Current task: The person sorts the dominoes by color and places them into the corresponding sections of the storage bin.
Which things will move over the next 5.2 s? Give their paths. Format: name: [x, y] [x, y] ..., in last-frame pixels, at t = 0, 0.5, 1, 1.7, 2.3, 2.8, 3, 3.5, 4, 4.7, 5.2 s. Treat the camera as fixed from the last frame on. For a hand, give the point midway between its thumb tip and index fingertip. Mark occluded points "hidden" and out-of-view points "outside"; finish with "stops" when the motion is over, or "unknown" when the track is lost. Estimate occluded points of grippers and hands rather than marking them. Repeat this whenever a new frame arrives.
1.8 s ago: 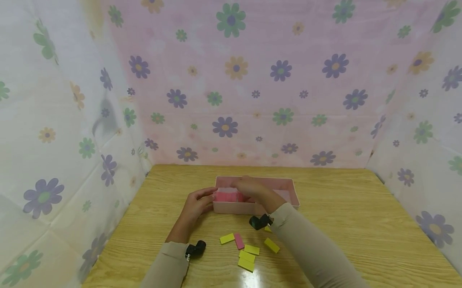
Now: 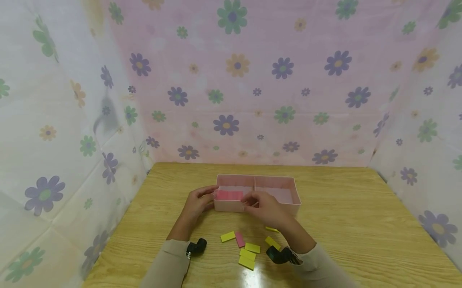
pink domino: [240, 239] [240, 239] [240, 238] [244, 229] [244, 229] [244, 229] [243, 228] [243, 228] [241, 226] [238, 209] [239, 196]
right hand: [245, 206] [244, 228] [242, 235] [247, 229] [246, 232] [246, 232] [247, 232] [246, 231] [243, 226] [243, 209] [243, 196]

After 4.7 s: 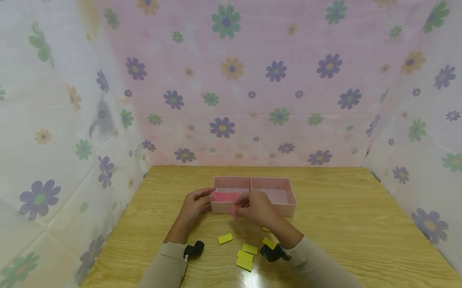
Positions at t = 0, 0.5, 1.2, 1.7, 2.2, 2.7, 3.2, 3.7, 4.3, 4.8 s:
pink domino: [235, 210] [236, 198] [238, 185] [244, 185] [245, 187] [246, 191] [245, 196] stops
right hand: [239, 210] [240, 197] [243, 182] [248, 182] [249, 185] [249, 187] [250, 185] [242, 175] [230, 178] [231, 180]

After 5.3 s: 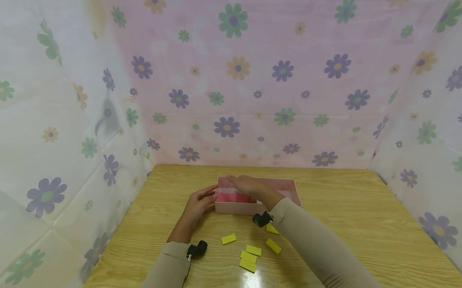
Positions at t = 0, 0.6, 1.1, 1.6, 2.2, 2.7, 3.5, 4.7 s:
yellow domino: [248, 266] [248, 266] [248, 266] [248, 266] [248, 266] [248, 266] [250, 266] [243, 246]
yellow domino: [253, 250] [253, 250] [253, 250] [253, 250] [253, 250] [253, 250] [254, 250] [257, 240]
yellow domino: [249, 257] [249, 257] [249, 257] [249, 257] [249, 257] [249, 257] [250, 257] [252, 244]
left hand: [221, 191] [221, 191] [220, 191] [221, 191] [220, 191] [221, 190] [258, 257] [246, 243]
right hand: [235, 180] [239, 175] [273, 172] [297, 183] [296, 192] stops

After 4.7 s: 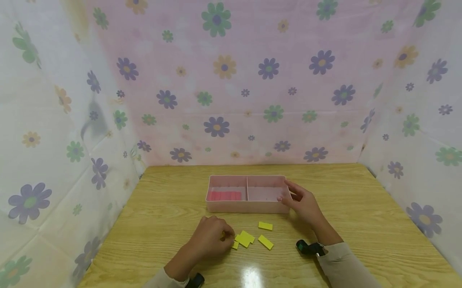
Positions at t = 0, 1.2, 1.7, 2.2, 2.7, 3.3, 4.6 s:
yellow domino: [235, 244] [232, 244] [236, 240] [242, 228] [250, 216] [256, 202] [270, 183]
left hand: [237, 241] [238, 247] [241, 241] [248, 231] [255, 220] [261, 202] [275, 183]

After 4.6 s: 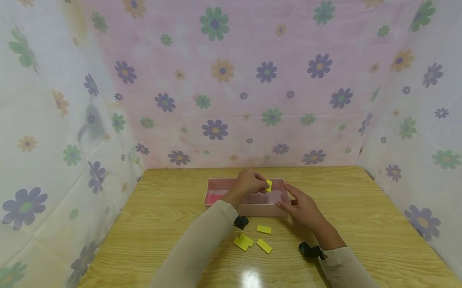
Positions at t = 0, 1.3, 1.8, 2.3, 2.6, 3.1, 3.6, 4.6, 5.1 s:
yellow domino: [269, 186] [277, 192] [279, 197] stops
left hand: [273, 185] [281, 192] [279, 192] [282, 183] [280, 182] [283, 182] [284, 182] [265, 184] [230, 200]

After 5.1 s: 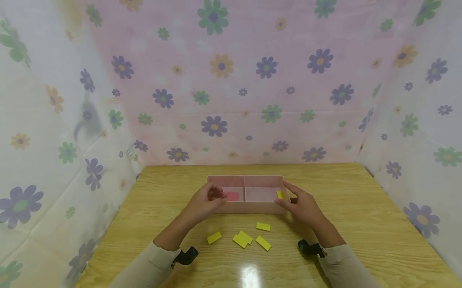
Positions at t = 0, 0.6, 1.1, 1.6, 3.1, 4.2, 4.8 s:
yellow domino: [214, 238] [214, 238] [215, 237] [215, 236] [221, 230] [235, 204] [246, 194]
left hand: [229, 197] [219, 223] [219, 232] [219, 238] [227, 227] [241, 201] [250, 191]

